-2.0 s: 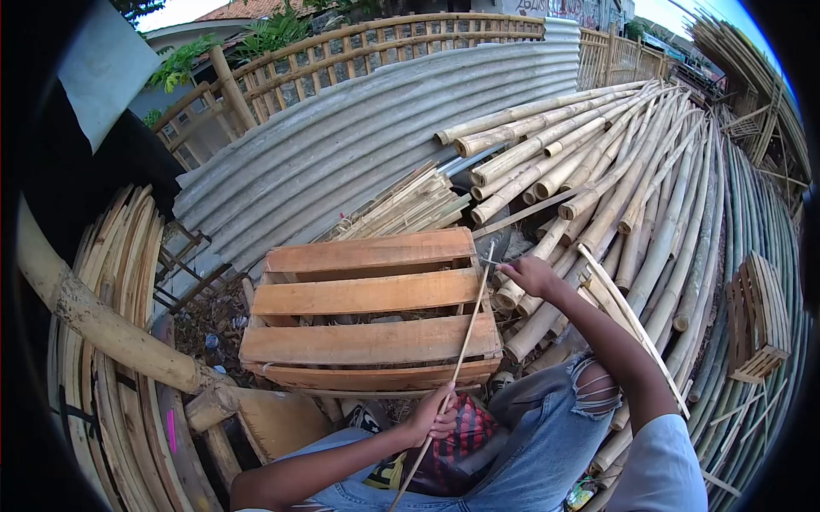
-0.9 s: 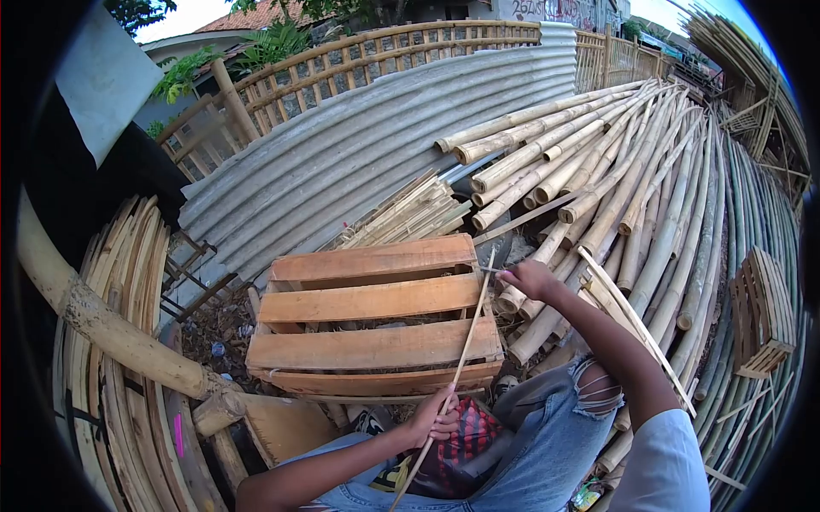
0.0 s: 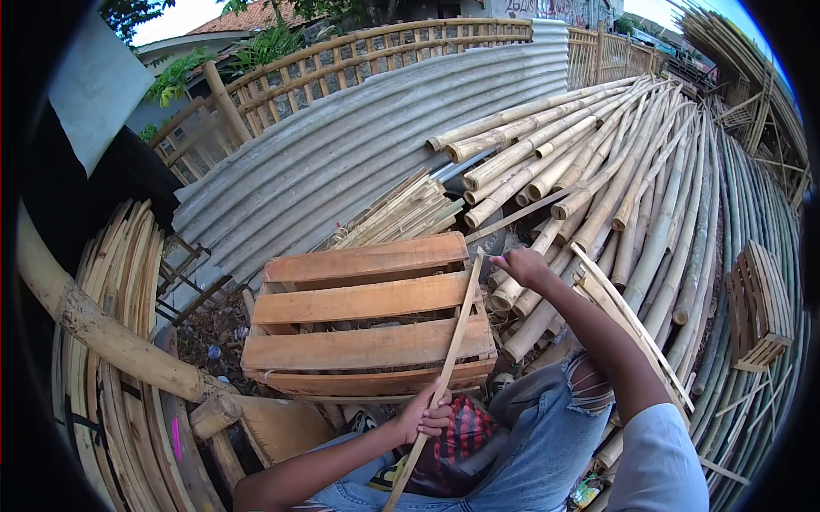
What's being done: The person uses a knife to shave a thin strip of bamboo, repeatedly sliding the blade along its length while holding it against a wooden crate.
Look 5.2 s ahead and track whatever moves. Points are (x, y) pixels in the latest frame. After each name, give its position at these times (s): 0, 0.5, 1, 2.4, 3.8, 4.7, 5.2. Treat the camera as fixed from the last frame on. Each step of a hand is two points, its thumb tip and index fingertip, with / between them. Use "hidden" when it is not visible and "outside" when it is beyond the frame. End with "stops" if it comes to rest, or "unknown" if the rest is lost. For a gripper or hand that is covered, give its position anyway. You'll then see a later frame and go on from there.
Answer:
thin bamboo strip: (451, 373) (454, 371) (457, 370) (456, 370) (446, 390) stops
knife with pink handle: (493, 259) (525, 252) (521, 250) (506, 269) (481, 318) (496, 284) (472, 309)
right hand: (489, 266)/(508, 278) (526, 256)/(541, 269) (520, 252)/(535, 262) (507, 264)/(529, 277) (484, 325)/(504, 328) (495, 288)/(519, 300) (476, 309)/(498, 310)

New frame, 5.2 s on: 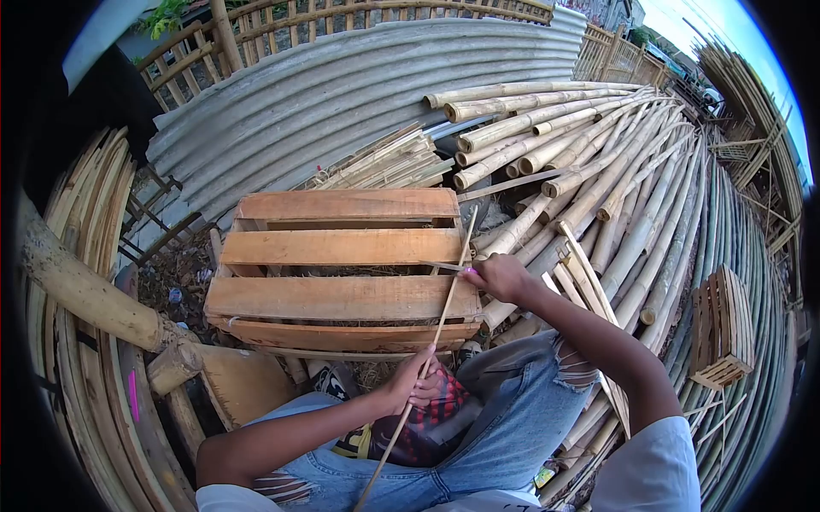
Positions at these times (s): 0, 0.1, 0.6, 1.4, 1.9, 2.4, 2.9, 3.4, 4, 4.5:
thin bamboo strip: (430, 352) (426, 363) (431, 355) (434, 370) (437, 380) (436, 369) (422, 348) stops
knife with pink handle: (461, 269) (491, 235) (489, 243) (559, 468) (594, 442) (629, 299) (441, 270) (440, 290) (447, 294) (455, 272)
right hand: (467, 269)/(486, 274) (490, 240)/(508, 252) (487, 249)/(503, 259) (532, 466)/(546, 460) (566, 434)/(573, 437) (613, 298)/(615, 317) (445, 284)/(465, 285) (445, 295)/(466, 302) (455, 294)/(479, 305) (460, 272)/(480, 280)

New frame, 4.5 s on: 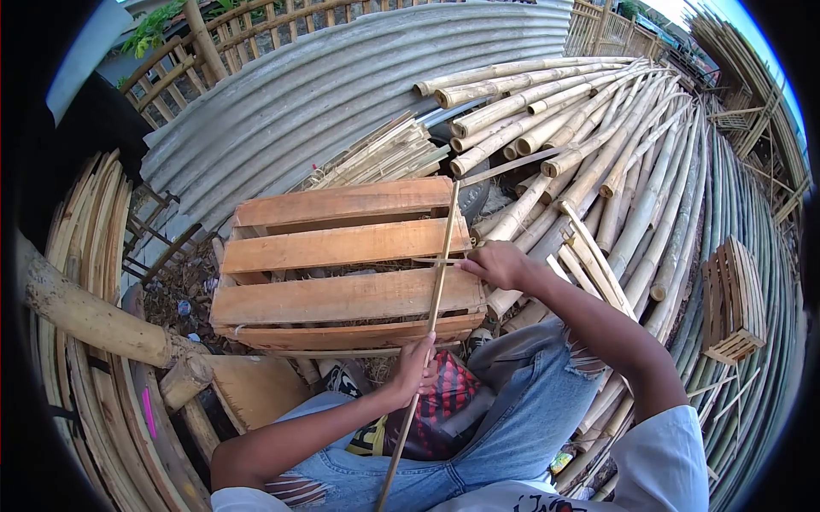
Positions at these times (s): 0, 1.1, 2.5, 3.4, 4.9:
thin bamboo strip: (429, 338) (431, 325) (535, 97) (520, 117) (408, 245)
knife with pink handle: (456, 262) (521, 195) (559, 171) (535, 165) (478, 202)
left hand: (430, 333)/(431, 359) (430, 328)/(428, 354) (578, 239)/(572, 225) (498, 309)/(496, 317) (390, 344)/(401, 377)
right hand: (461, 262)/(483, 269) (520, 196)/(530, 208) (550, 167)/(558, 187) (528, 165)/(529, 188) (476, 206)/(489, 225)

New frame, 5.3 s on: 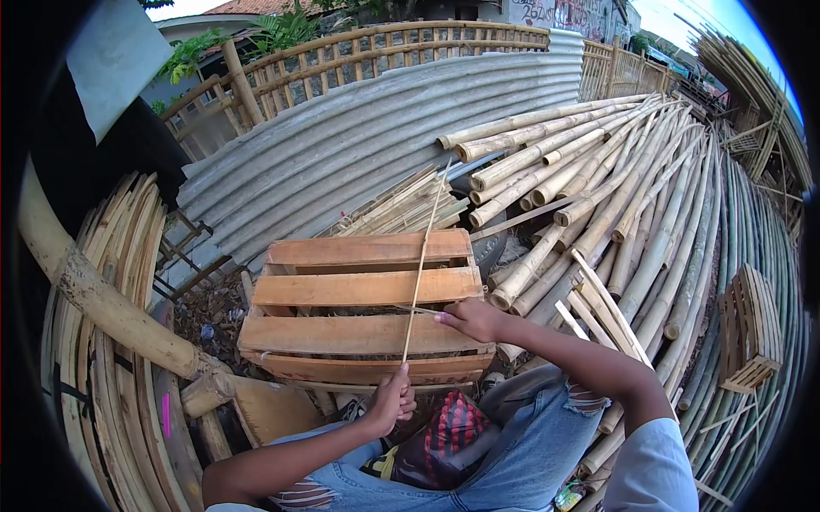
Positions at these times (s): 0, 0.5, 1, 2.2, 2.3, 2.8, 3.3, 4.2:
knife with pink handle: (434, 314) (415, 338) (445, 285) (432, 304) (446, 279) (426, 294) (429, 300) (433, 303)
left hand: (403, 365)/(404, 390) (402, 380)/(406, 408) (410, 398)/(417, 424) (396, 375)/(400, 404) (399, 378)/(406, 407) (396, 385)/(393, 413) (391, 381)/(386, 409) (388, 391)/(389, 422)
right hand: (438, 318)/(451, 321) (418, 350)/(442, 348) (445, 289)/(469, 296) (437, 306)/(457, 308) (445, 281)/(467, 289) (430, 301)/(451, 305) (431, 305)/(453, 311) (435, 306)/(454, 311)

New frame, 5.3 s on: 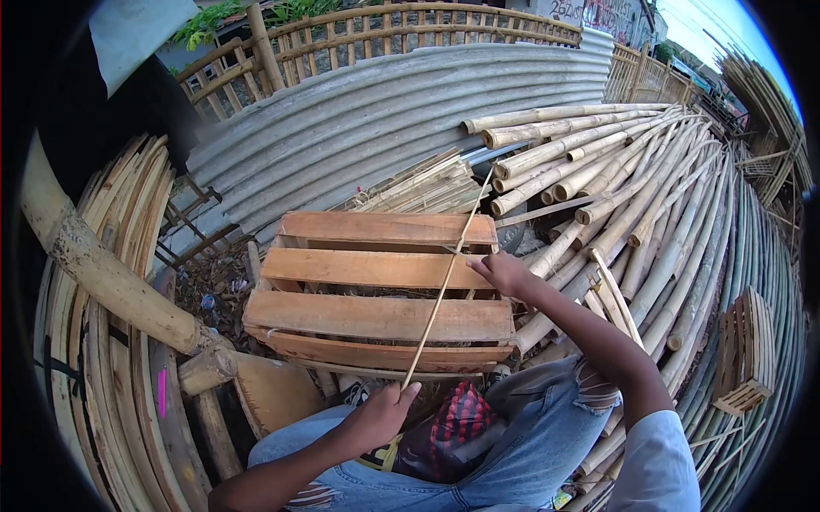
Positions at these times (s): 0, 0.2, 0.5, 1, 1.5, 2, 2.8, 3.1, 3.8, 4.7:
thin bamboo strip: (438, 301) (432, 302) (437, 304) (433, 301) (430, 303) (431, 302) (434, 306) (437, 311) (423, 309) (443, 296)
knife with pink handle: (471, 259) (435, 316) (463, 269) (452, 286) (447, 300) (458, 278) (462, 278) (488, 249) (439, 323) (436, 310)
left hand: (415, 384)/(400, 406) (409, 380)/(397, 407) (415, 381)/(406, 409) (410, 379)/(404, 407) (405, 376)/(402, 407) (409, 378)/(404, 407) (414, 380)/(405, 410) (420, 393)/(411, 424) (405, 385)/(389, 408) (409, 364)/(412, 398)
right hand: (471, 264)/(489, 277) (440, 320)/(459, 325) (467, 274)/(485, 287) (456, 288)/(475, 302) (455, 298)/(472, 307) (460, 280)/(479, 292) (463, 283)/(480, 288) (489, 255)/(509, 266) (442, 320)/(464, 328) (429, 326)/(457, 330)

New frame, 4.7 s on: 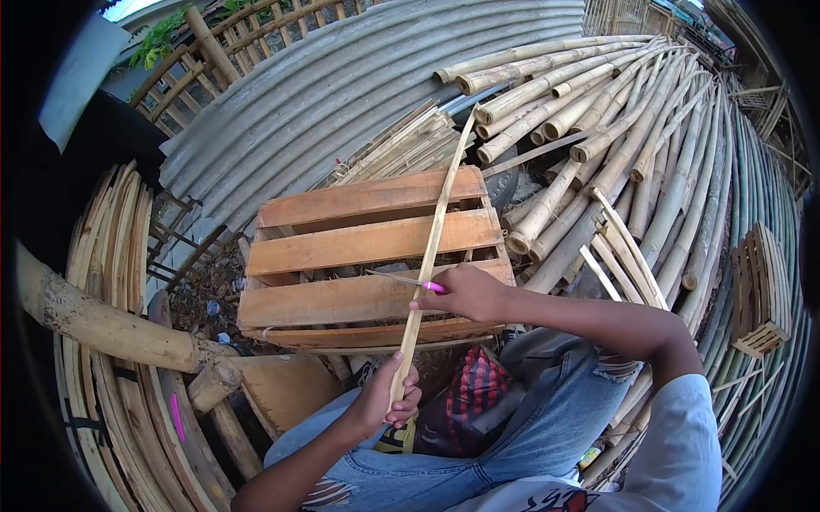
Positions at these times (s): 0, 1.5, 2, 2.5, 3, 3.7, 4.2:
knife with pink handle: (423, 284) (417, 322) (415, 329) (423, 284) (440, 237) (432, 269) (436, 266)
left hand: (399, 351)/(408, 387) (398, 346)/(405, 365) (400, 351)/(409, 372) (405, 358)/(416, 383) (424, 376)/(414, 379) (417, 380)/(414, 389) (430, 388)/(430, 398)
right hand: (416, 304)/(451, 301) (422, 327)/(446, 327) (421, 332)/(449, 336) (431, 288)/(454, 291) (442, 243)/(470, 255) (441, 259)/(468, 270) (443, 269)/(471, 273)

